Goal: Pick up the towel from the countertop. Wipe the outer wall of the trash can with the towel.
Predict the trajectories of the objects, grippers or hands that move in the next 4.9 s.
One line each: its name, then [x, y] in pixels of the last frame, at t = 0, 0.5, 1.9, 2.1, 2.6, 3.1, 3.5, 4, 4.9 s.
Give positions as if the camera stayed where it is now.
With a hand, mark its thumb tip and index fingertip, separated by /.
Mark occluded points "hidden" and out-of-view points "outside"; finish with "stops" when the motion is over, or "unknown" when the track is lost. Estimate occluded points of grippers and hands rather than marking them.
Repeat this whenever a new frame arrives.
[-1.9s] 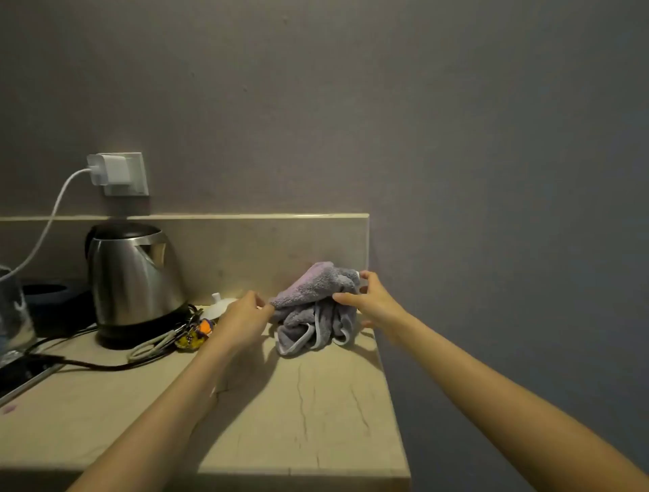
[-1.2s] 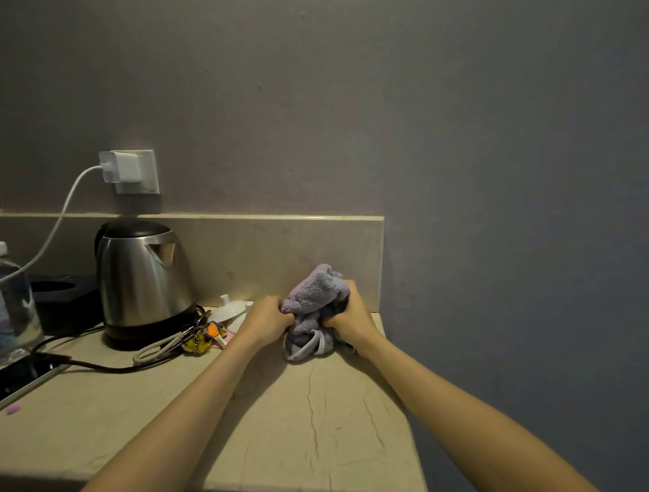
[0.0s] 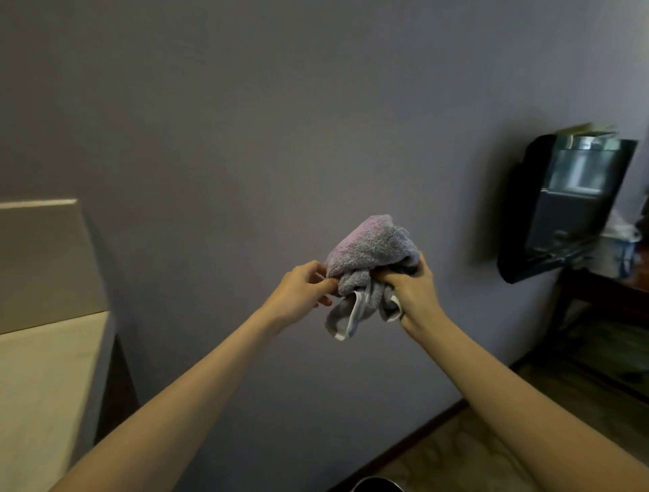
purple-gray towel: [370, 269] [448, 364] outside outside outside outside outside outside outside
left hand: [334, 283]/[334, 282] [429, 387]/[420, 376] outside outside outside outside outside outside outside
right hand: [375, 276]/[389, 250] [455, 368]/[463, 348] outside outside outside outside outside outside outside

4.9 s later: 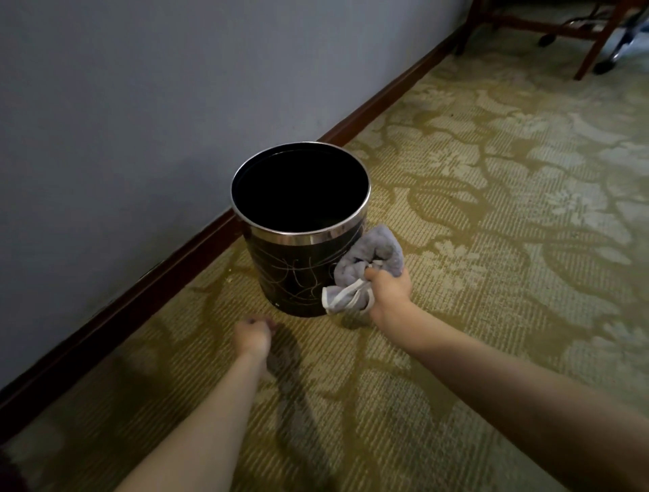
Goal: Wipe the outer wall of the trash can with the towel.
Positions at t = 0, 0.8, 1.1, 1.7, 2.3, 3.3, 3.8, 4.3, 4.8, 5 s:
purple-gray towel: [365, 267] [352, 294] [354, 293] [335, 275] [348, 299] [391, 288] [370, 255] [367, 284] [380, 233] [374, 267]
left hand: [262, 326]/[273, 322] [264, 319]/[272, 316] [255, 326]/[263, 322] [258, 313]/[268, 315] [257, 317]/[269, 315] [337, 227]/[340, 215] [331, 239]/[331, 223] [342, 241]/[346, 224] [332, 235]/[336, 223] [333, 239]/[338, 227]
right hand: [364, 274]/[382, 262] [346, 300]/[369, 288] [354, 299]/[371, 285] [334, 276]/[343, 277] [345, 304]/[366, 294] [393, 295]/[401, 266] [375, 263]/[394, 222] [367, 294]/[377, 257] [380, 249]/[399, 211] [378, 269]/[390, 243]

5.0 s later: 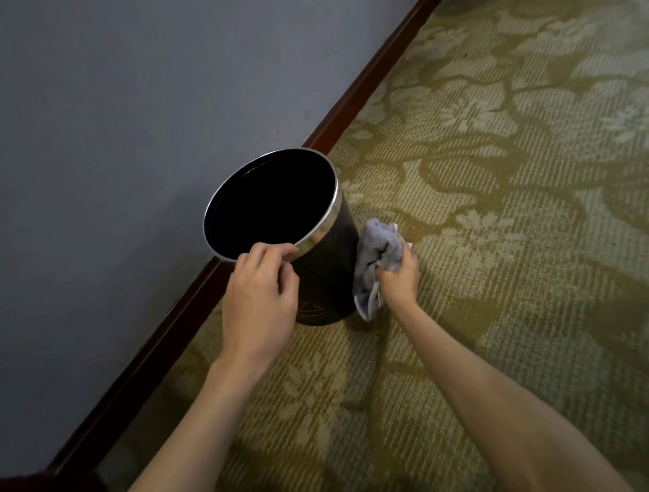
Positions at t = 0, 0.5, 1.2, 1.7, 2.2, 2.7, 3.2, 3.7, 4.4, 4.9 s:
purple-gray towel: [377, 264] [337, 322] [361, 305] [385, 221] [414, 247] [409, 253] [380, 274] [350, 270] [354, 302] [359, 303]
left hand: [288, 261]/[296, 244] [292, 268]/[302, 253] [287, 273]/[297, 259] [303, 245]/[307, 228] [329, 205]/[320, 210] [332, 203]/[327, 210] [239, 267]/[242, 266] [222, 260]/[232, 252] [227, 321]/[233, 312] [223, 323]/[232, 309]
right hand: [381, 266]/[392, 233] [329, 333]/[343, 305] [355, 319]/[363, 297] [391, 240]/[401, 204] [421, 261]/[428, 224] [410, 266]/[418, 226] [387, 289]/[389, 254] [347, 289]/[360, 252] [352, 319]/[352, 288] [355, 316]/[369, 291]

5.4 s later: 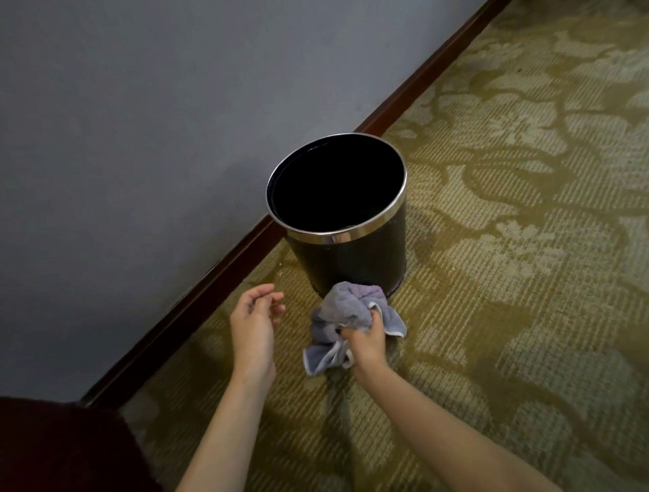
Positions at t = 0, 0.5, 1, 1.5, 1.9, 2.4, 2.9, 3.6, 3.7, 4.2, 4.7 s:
purple-gray towel: [347, 321] [424, 264] [353, 319] [358, 317] [440, 247] [404, 270] [417, 248] [464, 263] [462, 270] [417, 294] [399, 282]
left hand: [264, 295]/[273, 284] [272, 295]/[280, 283] [263, 293]/[271, 280] [258, 302]/[265, 290] [272, 297]/[281, 284] [314, 279]/[327, 271] [358, 250]/[373, 244] [404, 184]/[396, 191] [404, 186]/[396, 193] [309, 231]/[313, 232] [289, 238]/[295, 225]
right hand: [344, 332]/[357, 305] [427, 276]/[442, 257] [338, 327]/[350, 311] [376, 320]/[380, 312] [449, 252]/[465, 241] [410, 273]/[414, 256] [417, 235]/[427, 226] [471, 260]/[478, 240] [469, 265]/[476, 246] [415, 290]/[423, 279] [405, 254]/[412, 252]

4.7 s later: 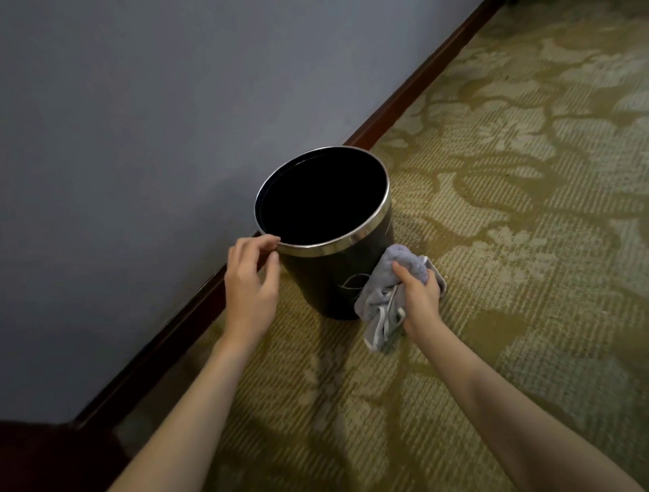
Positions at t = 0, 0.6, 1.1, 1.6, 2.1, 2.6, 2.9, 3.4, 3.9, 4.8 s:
purple-gray towel: [389, 292] [348, 325] [390, 298] [399, 276] [372, 305] [435, 255] [433, 277] [395, 304] [403, 261] [384, 318]
left hand: [275, 253]/[281, 240] [256, 284]/[262, 273] [263, 292]/[271, 281] [328, 218]/[337, 208] [335, 214]/[344, 207] [377, 211]/[377, 205] [376, 210]/[373, 217] [274, 240]/[293, 245] [273, 251]/[284, 244] [277, 302]/[285, 295]
right hand: [394, 264]/[402, 262] [341, 314]/[368, 297] [398, 282]/[405, 270] [403, 263]/[414, 251] [377, 294]/[387, 284] [433, 247]/[445, 233] [433, 269]/[443, 255] [396, 294]/[405, 278] [403, 245]/[411, 229] [389, 295]/[388, 292]

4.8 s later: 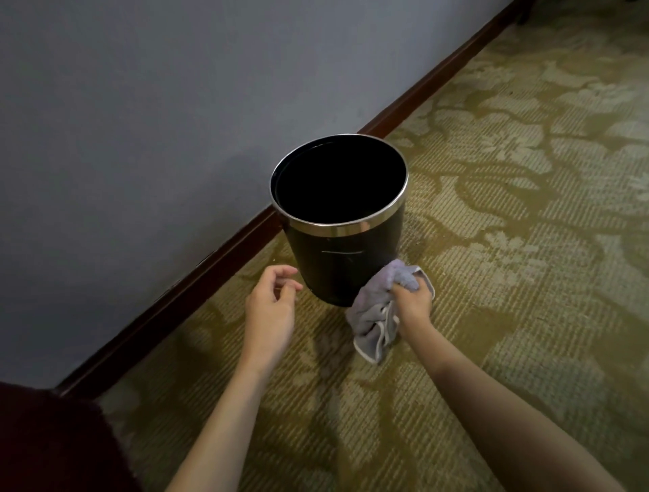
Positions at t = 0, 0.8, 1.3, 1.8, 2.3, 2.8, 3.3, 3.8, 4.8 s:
purple-gray towel: [385, 306] [354, 313] [394, 279] [301, 288] [323, 304] [389, 290] [424, 271] [438, 280] [408, 297]
left hand: [291, 278]/[301, 271] [309, 289]/[319, 280] [297, 298]/[312, 297] [241, 306]/[257, 300] [246, 302]/[263, 298] [278, 279]/[294, 279] [346, 223]/[349, 218] [404, 194]/[396, 188] [296, 221]/[298, 217]
right hand: [392, 285]/[392, 282] [350, 298]/[359, 289] [404, 263]/[415, 256] [308, 275]/[323, 264] [330, 287]/[341, 278] [400, 274]/[407, 268] [434, 256]/[438, 241] [443, 267]/[451, 250] [409, 283]/[418, 266]

